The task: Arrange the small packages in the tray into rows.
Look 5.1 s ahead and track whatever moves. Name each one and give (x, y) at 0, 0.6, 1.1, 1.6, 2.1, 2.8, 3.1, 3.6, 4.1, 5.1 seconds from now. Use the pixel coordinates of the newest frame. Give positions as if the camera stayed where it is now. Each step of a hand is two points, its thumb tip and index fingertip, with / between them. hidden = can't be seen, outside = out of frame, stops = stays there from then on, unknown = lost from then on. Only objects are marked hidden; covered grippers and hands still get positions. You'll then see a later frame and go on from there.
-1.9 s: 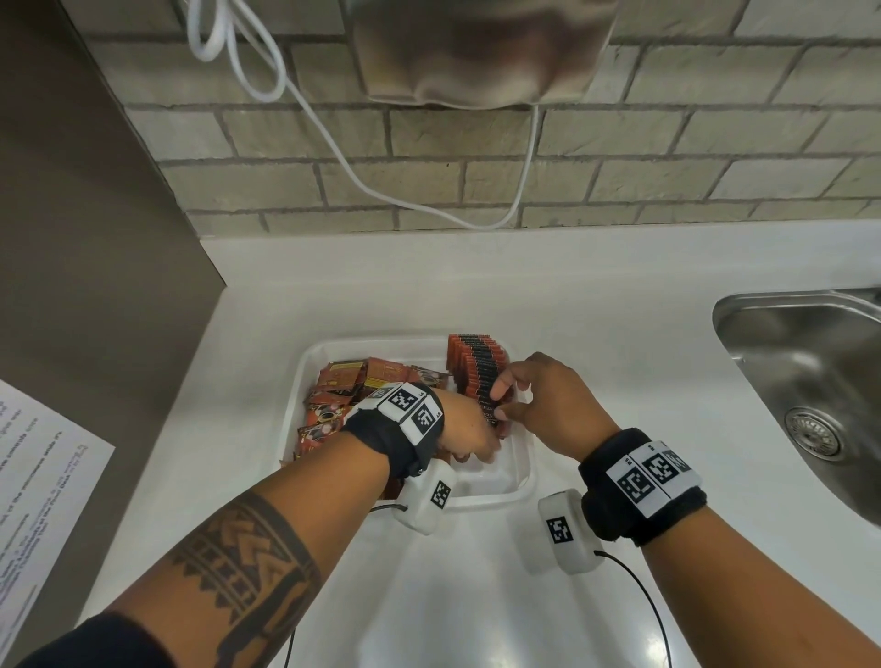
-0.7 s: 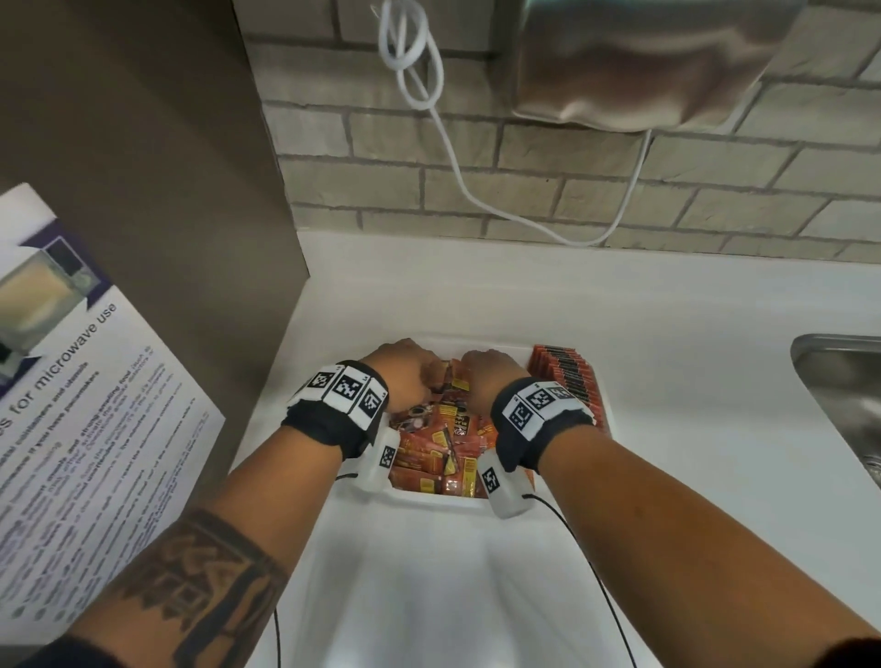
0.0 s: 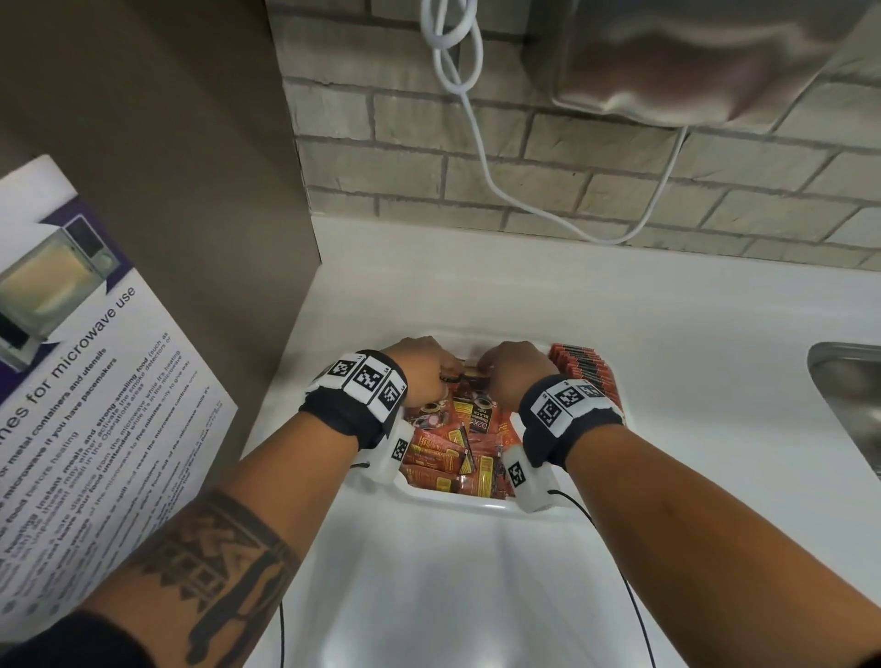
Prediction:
small bunch of orange coffee sachets: (468, 375) (498, 346) (499, 322) (465, 317) (511, 310) (530, 321) (518, 322) (527, 301) (516, 303) (512, 293)
left hand: (442, 386)/(463, 362) (451, 388)/(455, 375) (523, 349)/(518, 296) (472, 307)/(491, 309) (527, 313)/(536, 313) (568, 363)/(568, 345) (527, 338)/(550, 338) (543, 326)/(549, 314) (528, 307)/(535, 296) (517, 289)/(521, 289)
right hand: (494, 385)/(485, 383) (523, 337)/(517, 344) (510, 344)/(511, 347) (543, 317)/(544, 313) (514, 362)/(526, 333) (555, 316)/(561, 306) (569, 309)/(559, 310) (543, 325)/(547, 315) (550, 324)/(555, 297) (537, 331)/(543, 313)

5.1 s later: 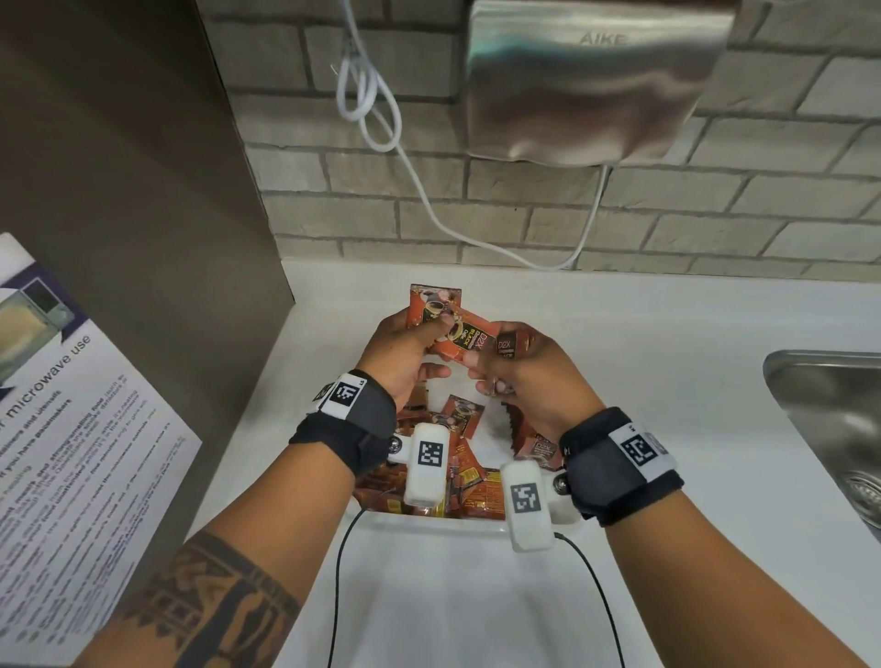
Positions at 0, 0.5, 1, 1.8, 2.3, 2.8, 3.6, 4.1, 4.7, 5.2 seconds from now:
small bunch of orange coffee sachets: (447, 321) (478, 325) (474, 357) (486, 366) (471, 333) (459, 330) (462, 408) (449, 376) hidden hidden
orange coffee sachet: hidden hidden hidden hidden hidden hidden (481, 361) (512, 384) (551, 452) (553, 458)
left hand: (451, 318)/(455, 317) (478, 349)/(483, 337) (462, 371)/(463, 366) (498, 387)/(535, 318) (489, 306)/(455, 277) (485, 344)/(487, 334) (461, 393)/(452, 409) (442, 393)/(436, 404) (520, 491)/(515, 494) (524, 489)/(518, 501)
right hand: (466, 355)/(477, 338) (486, 339)/(494, 304) (454, 383)/(463, 338) (445, 408)/(446, 397) (482, 337)/(472, 329) (480, 329)/(485, 312) (497, 345)/(491, 351) (525, 368)/(526, 369) (553, 449)/(548, 450) (555, 452)/(548, 444)

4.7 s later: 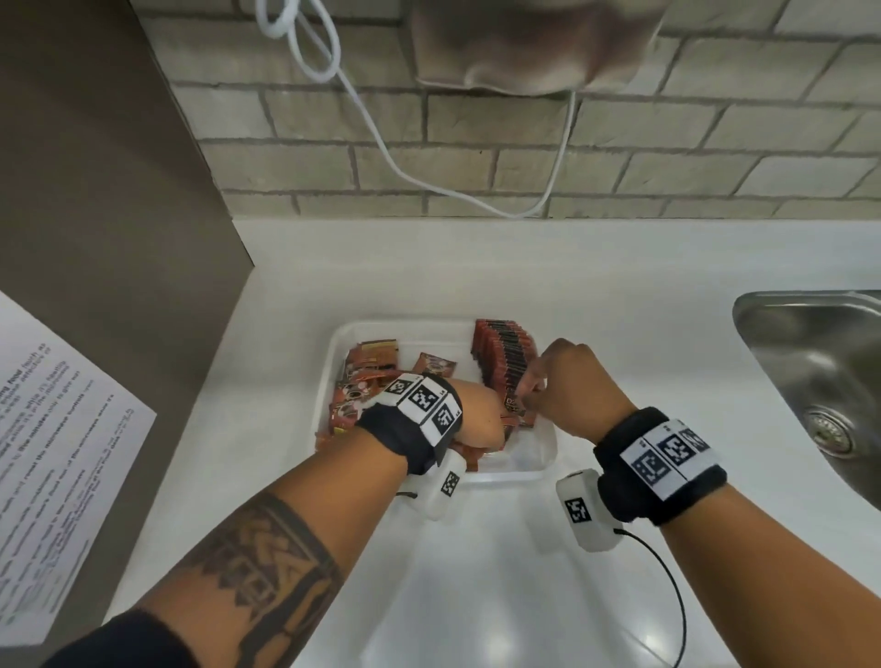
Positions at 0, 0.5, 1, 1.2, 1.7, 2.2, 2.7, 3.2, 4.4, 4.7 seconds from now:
small bunch of orange coffee sachets: hidden hidden (502, 391) (509, 376) (489, 410) (512, 421) (512, 421) (512, 416) (510, 361) (468, 371)
left hand: (490, 442)/(486, 446) (494, 440)/(488, 452) (520, 422)/(499, 422) (536, 400)/(528, 396) (497, 437)/(467, 441) (519, 446)/(491, 446) (518, 445)/(493, 448) (522, 442)/(495, 446) (532, 399)/(523, 379) (495, 396)/(467, 397)
right hand: (522, 399)/(517, 400) (525, 402)/(517, 394) (526, 384)/(530, 379) (531, 371)/(532, 363) (529, 399)/(526, 398) (526, 406)/(521, 398) (534, 382)/(531, 380) (537, 404)/(535, 397) (536, 357)/(541, 354) (539, 372)/(540, 377)

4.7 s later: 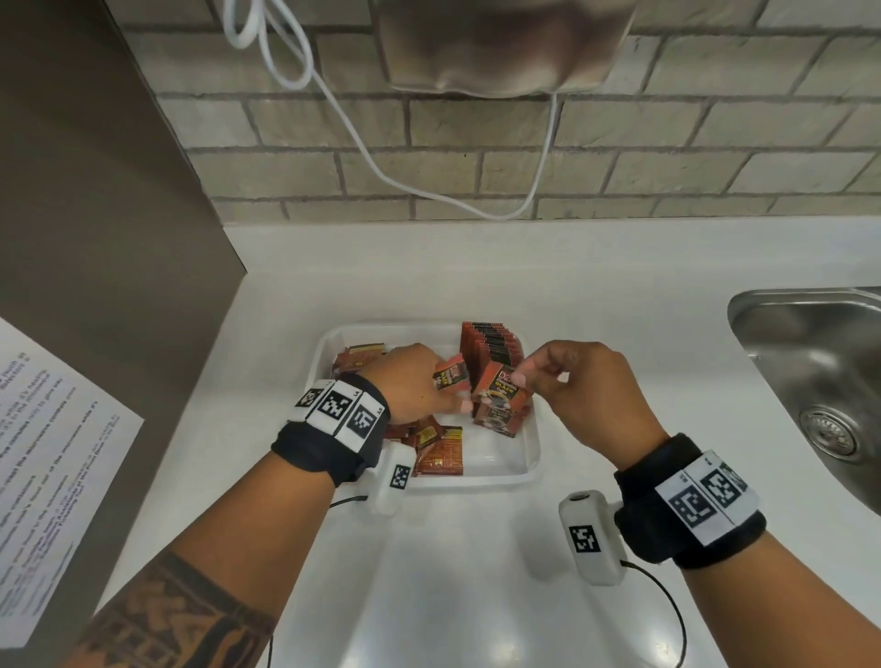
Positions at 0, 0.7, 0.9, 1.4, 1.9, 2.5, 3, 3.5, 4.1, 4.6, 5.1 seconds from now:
small bunch of orange coffee sachets: (450, 375) (500, 433) (500, 435) (492, 421) (502, 377) (502, 425) (507, 422) (516, 424) hidden hidden hidden
orange coffee sachet: (498, 388) (509, 415) (511, 416) (512, 420) (512, 420) hidden hidden hidden hidden hidden hidden
left hand: (476, 400)/(448, 400) (503, 454)/(476, 452) (504, 453)/(476, 451) (503, 440)/(475, 445) (513, 409)/(502, 412) (488, 447)/(482, 446) (496, 459)/(489, 446) (502, 452)/(506, 442) (383, 360)/(396, 362) (366, 383)/(382, 358) (361, 394)/(383, 363)
right hand: (518, 375)/(519, 380) (506, 413)/(502, 405) (508, 412)/(505, 402) (522, 387)/(517, 388) (525, 357)/(523, 365) (509, 415)/(506, 417) (510, 409)/(504, 401) (522, 391)/(514, 388) (451, 401)/(440, 407) (404, 373)/(405, 377) (393, 391)/(420, 369)

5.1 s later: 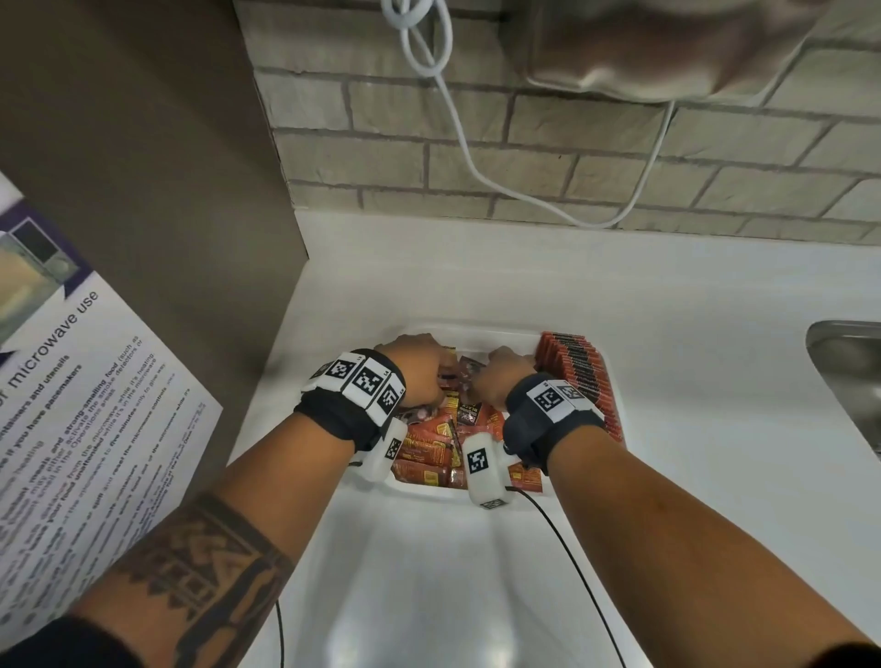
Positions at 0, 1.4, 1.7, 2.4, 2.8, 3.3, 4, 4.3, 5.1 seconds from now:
handful of orange and black sachets: (463, 379) (452, 370) (458, 366) (503, 347) (499, 331) (520, 333) (511, 306) (494, 302) (497, 298)
small stack of orange sachets: hidden hidden hidden hidden hidden hidden (550, 279) (572, 279) (567, 303)
left hand: (444, 400)/(463, 367) (436, 381)/(444, 364) (438, 382)/(447, 367) (464, 363)/(469, 356) (503, 296)/(503, 289) (528, 326)/(542, 295) (527, 323)/(520, 305) (506, 315)/(502, 305) (474, 279)/(492, 278)
right hand: (467, 396)/(491, 376) (464, 364)/(459, 362) (459, 361)/(460, 370) (516, 342)/(518, 342) (509, 317)/(501, 316) (513, 327)/(507, 306) (518, 296)/(538, 276) (553, 290)/(574, 287) (548, 319)/(533, 303)

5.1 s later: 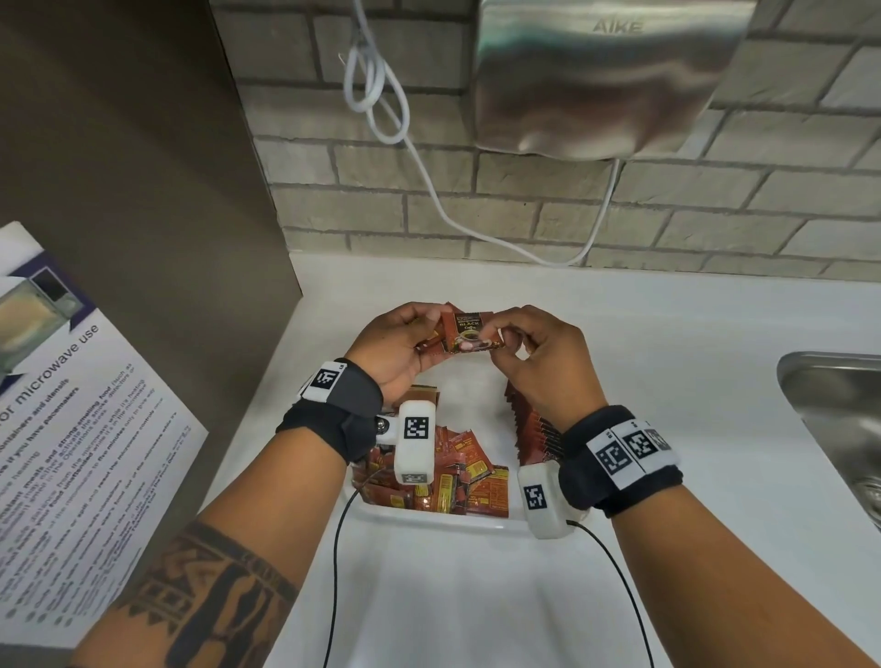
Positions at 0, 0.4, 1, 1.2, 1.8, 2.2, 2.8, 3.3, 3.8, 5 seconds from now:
handful of orange and black sachets: (463, 331) (456, 328) (450, 326) (455, 321) (477, 353) (470, 350) (461, 338) (458, 341) (472, 370) (467, 335)
small stack of orange sachets: (515, 335) (530, 328) (529, 345) (514, 348) (527, 311) (524, 328) (522, 343) (539, 333) (500, 319) (534, 341)
left hand: (435, 313)/(451, 312) (451, 318)/(454, 311) (455, 318)/(459, 310) (461, 312)/(466, 305) (490, 365)/(493, 351) (483, 367)/(451, 358) (460, 326)/(468, 322) (466, 331)/(467, 328) (486, 362)/(487, 357) (452, 313)/(456, 319)
right hand: (500, 349)/(484, 335) (508, 339)/(490, 312) (502, 340)/(493, 329) (473, 355)/(479, 339) (503, 316)/(505, 294) (486, 348)/(488, 319) (476, 368)/(486, 348) (496, 353)/(507, 323) (481, 335)/(485, 298) (494, 332)/(497, 331)

